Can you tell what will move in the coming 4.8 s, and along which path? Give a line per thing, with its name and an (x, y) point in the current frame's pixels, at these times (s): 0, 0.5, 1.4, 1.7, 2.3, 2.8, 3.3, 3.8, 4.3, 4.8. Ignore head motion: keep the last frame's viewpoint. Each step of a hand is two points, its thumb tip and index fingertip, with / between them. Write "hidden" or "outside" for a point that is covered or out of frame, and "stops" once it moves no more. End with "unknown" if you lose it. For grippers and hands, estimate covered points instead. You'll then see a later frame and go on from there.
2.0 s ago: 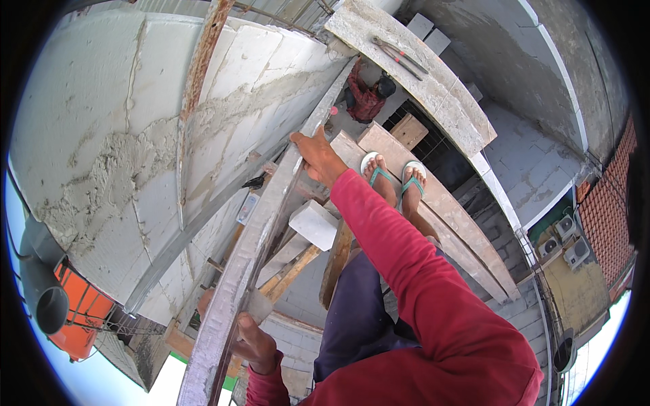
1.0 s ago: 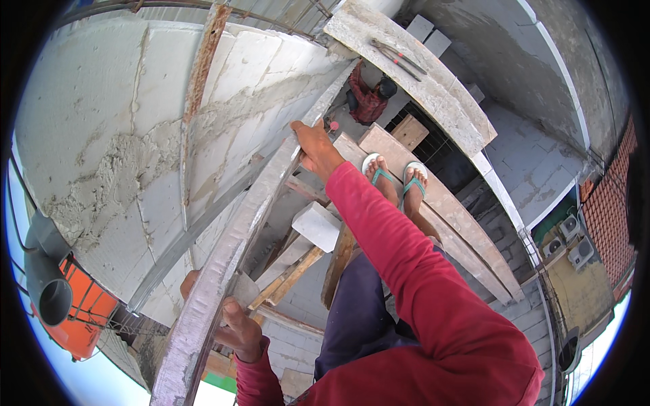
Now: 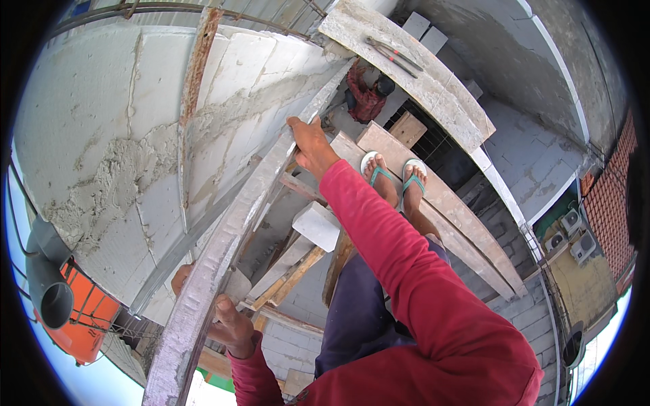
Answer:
long aluminium straightedge tube: (244, 208) (242, 207) (238, 207) (236, 206) (232, 200) (235, 200) (226, 208) (223, 204) (195, 169) (176, 118)
small whitish plastic cup: (237, 285) (236, 283) (234, 281) (231, 280) (229, 275) (233, 275) (220, 293) (214, 272) (192, 229) (169, 177)
left hand: (220, 296)/(184, 273) (225, 298)/(179, 264) (215, 296)/(192, 267) (212, 290)/(173, 269) (212, 291)/(188, 258) (220, 292)/(168, 253) (203, 317)/(157, 265) (201, 290)/(155, 247) (163, 231)/(147, 214) (143, 155)/(140, 155)
right hand: (288, 119)/(302, 116) (290, 117)/(301, 114) (289, 115)/(305, 113) (289, 113)/(305, 113) (290, 106)/(304, 105) (294, 106)/(307, 107) (292, 110)/(304, 110) (297, 115)/(300, 111) (280, 88)/(284, 93) (277, 62)/(278, 68)

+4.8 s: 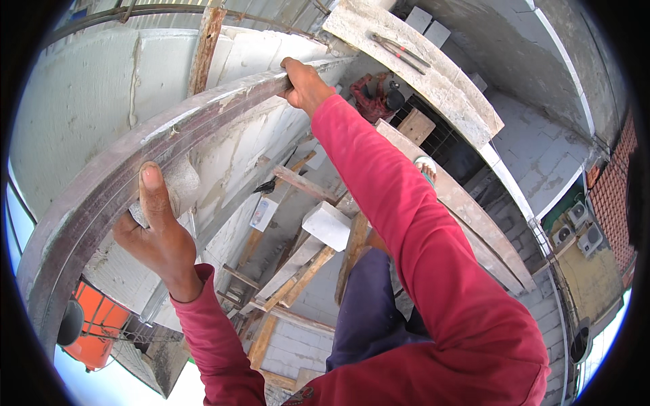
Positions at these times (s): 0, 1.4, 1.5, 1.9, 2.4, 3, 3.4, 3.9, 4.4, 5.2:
long aluminium straightedge tube: (181, 124) (261, 66) (259, 70) (299, 70) (257, 206) (400, 270) (413, 276) (370, 248) (410, 282) (419, 272)
small whitish plastic cup: (177, 189) hidden hidden hidden hidden (361, 290) (369, 294) (315, 296) (363, 321) (400, 331)
left hand: (148, 167)/(145, 165) (130, 35)/(115, 29) (132, 42)/(116, 32) (161, 36)/(140, 27) (276, 248)/(250, 215) (389, 294)/(375, 280) (393, 300)/(381, 284) (351, 292)/(310, 276) (400, 322)/(373, 302) (426, 337)/(417, 315)
right hand: (283, 62)/(284, 68) (221, 33)/outside (210, 39)/outside (215, 34)/outside (300, 173)/(280, 142) (383, 229)/(378, 207) (382, 232)/(380, 209) (356, 189)/(343, 161) (389, 217)/(384, 193) (407, 249)/(417, 229)

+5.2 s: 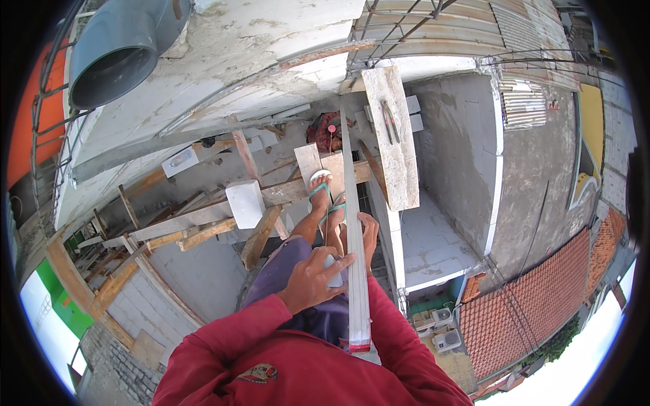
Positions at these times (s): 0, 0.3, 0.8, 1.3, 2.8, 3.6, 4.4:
long aluminium straightedge tube: (354, 239) (355, 225) (361, 204) (406, 66) (347, 28) (362, 42) (373, 43)
small whitish plastic cup: (332, 272) (328, 248) (313, 237) (296, 203) (317, 36) (318, 21) (316, 13)
left hand: (344, 286)/(355, 257) (345, 263)/(350, 229) (342, 244)/(330, 199) (323, 212)/(318, 172) (360, 15)/outside (361, 5)/outside (356, 4)/outside
right hand: (345, 227)/(360, 215) (342, 205)/(358, 190) (334, 173)/(361, 147) (372, 78)/(391, 73) (342, 58)/(353, 44) (335, 88)/(363, 76) (342, 238)/(350, 230)

